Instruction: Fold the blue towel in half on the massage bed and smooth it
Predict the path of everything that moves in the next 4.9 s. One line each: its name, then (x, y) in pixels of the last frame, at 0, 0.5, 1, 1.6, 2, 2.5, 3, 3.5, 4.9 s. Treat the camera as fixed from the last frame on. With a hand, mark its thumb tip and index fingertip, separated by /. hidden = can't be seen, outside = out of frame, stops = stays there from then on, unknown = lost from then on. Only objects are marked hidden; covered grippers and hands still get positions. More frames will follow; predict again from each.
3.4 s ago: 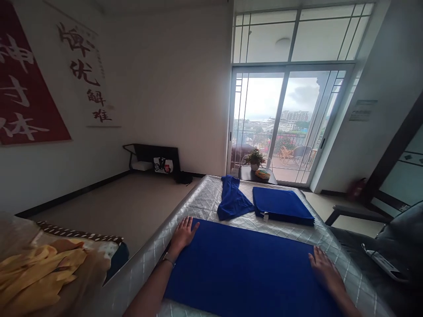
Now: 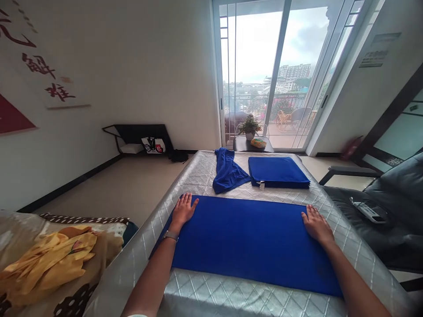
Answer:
left hand: (197, 201)/(190, 194) (205, 202)/(200, 194) (246, 212)/(243, 202) (195, 201)/(189, 194) (203, 201)/(199, 194) (236, 230)/(234, 215) (182, 225)/(176, 215) (246, 259)/(248, 236) (247, 258)/(247, 235)
right hand: (304, 214)/(308, 206) (293, 214)/(295, 205) (244, 212)/(245, 202) (307, 215)/(312, 208) (294, 216)/(295, 206) (257, 231)/(259, 217) (317, 243)/(319, 229) (243, 249)/(246, 232) (245, 247)/(247, 230)

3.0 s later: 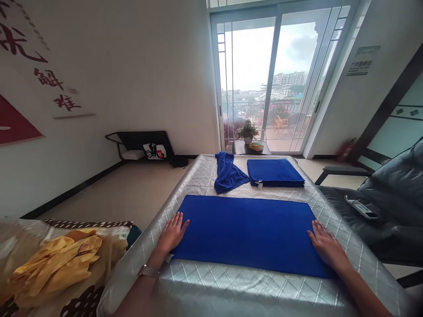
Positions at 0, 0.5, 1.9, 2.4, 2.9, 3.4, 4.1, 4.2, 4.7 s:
left hand: (187, 223)/(180, 214) (246, 250)/(248, 230) (248, 248)/(247, 229) (178, 242)/(177, 228) (177, 238)/(176, 225) (244, 212)/(242, 204) (235, 207)/(232, 198) (222, 205)/(219, 197) (197, 201)/(190, 196)
right hand: (311, 236)/(313, 223) (243, 241)/(246, 227) (245, 240)/(247, 226) (319, 254)/(315, 240) (322, 250)/(320, 234) (249, 211)/(248, 203) (251, 210)/(252, 201) (264, 210)/(265, 202) (300, 211)/(303, 205)

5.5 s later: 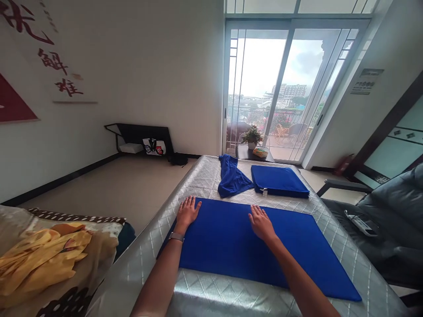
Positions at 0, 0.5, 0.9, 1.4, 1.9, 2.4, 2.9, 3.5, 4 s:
left hand: (201, 203)/(194, 197) (200, 203)/(194, 197) (199, 203)/(193, 197) (253, 215)/(250, 205) (200, 204)/(197, 197) (199, 202)/(193, 196) (198, 203)/(193, 196) (197, 202)/(192, 196) (253, 215)/(249, 205)
right hand: (250, 215)/(251, 206) (286, 221)/(287, 212) (303, 222)/(306, 215) (303, 222)/(306, 215) (303, 223)/(305, 215) (291, 214)/(291, 207) (262, 217)/(264, 208) (301, 221)/(305, 215) (302, 221)/(305, 215)

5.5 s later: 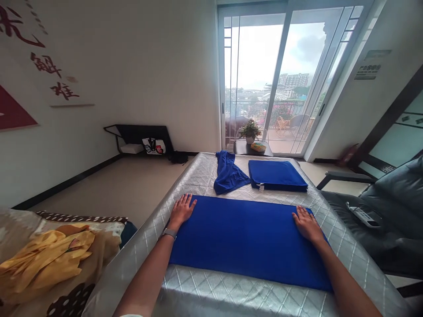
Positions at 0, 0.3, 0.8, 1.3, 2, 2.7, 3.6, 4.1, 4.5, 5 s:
left hand: (195, 201)/(191, 195) (194, 201)/(190, 194) (246, 236)/(246, 221) (180, 235)/(181, 222) (244, 255)/(245, 233) (180, 244)/(173, 228) (231, 237)/(229, 220) (182, 231)/(174, 218) (210, 225)/(205, 212) (240, 227)/(237, 212)
right hand: (293, 215)/(296, 207) (300, 214)/(303, 207) (241, 236)/(241, 222) (318, 255)/(320, 240) (254, 248)/(256, 232) (320, 272)/(314, 255) (251, 237)/(255, 223) (314, 249)/(316, 236) (290, 237)/(290, 226) (253, 225)/(256, 214)

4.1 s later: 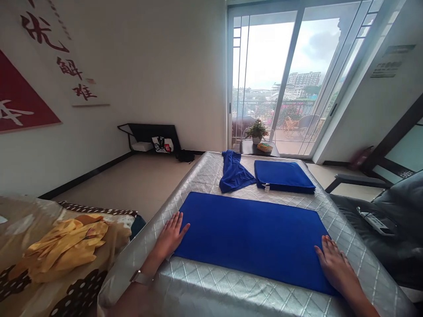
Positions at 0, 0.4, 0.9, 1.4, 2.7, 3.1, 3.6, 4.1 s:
left hand: (188, 226)/(181, 213) (216, 222)/(211, 209) (245, 226)/(242, 211) (192, 215)/(186, 205) (234, 207)/(230, 197) (203, 199)/(198, 192) (203, 199)/(199, 192) (250, 207)/(248, 198)
right hand: (320, 253)/(323, 240) (295, 239)/(296, 227) (257, 225)/(261, 214) (318, 239)/(322, 228) (250, 211)/(252, 202) (298, 217)/(301, 209) (308, 217)/(312, 211) (255, 210)/(255, 202)

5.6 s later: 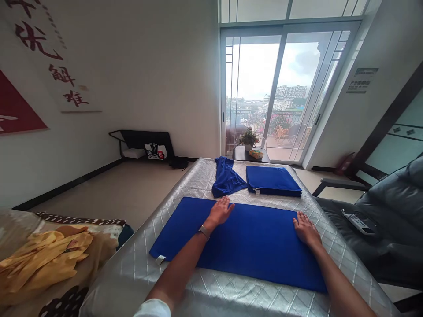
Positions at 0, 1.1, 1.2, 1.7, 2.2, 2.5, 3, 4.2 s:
left hand: (232, 206)/(229, 199) (197, 202)/(193, 196) (197, 202)/(193, 196) (196, 203)/(192, 196) (240, 213)/(238, 203) (220, 208)/(218, 200) unknown
right hand: (295, 220)/(299, 213) (247, 212)/(249, 203) (237, 212)/(240, 204) (296, 220)/(298, 213) stops

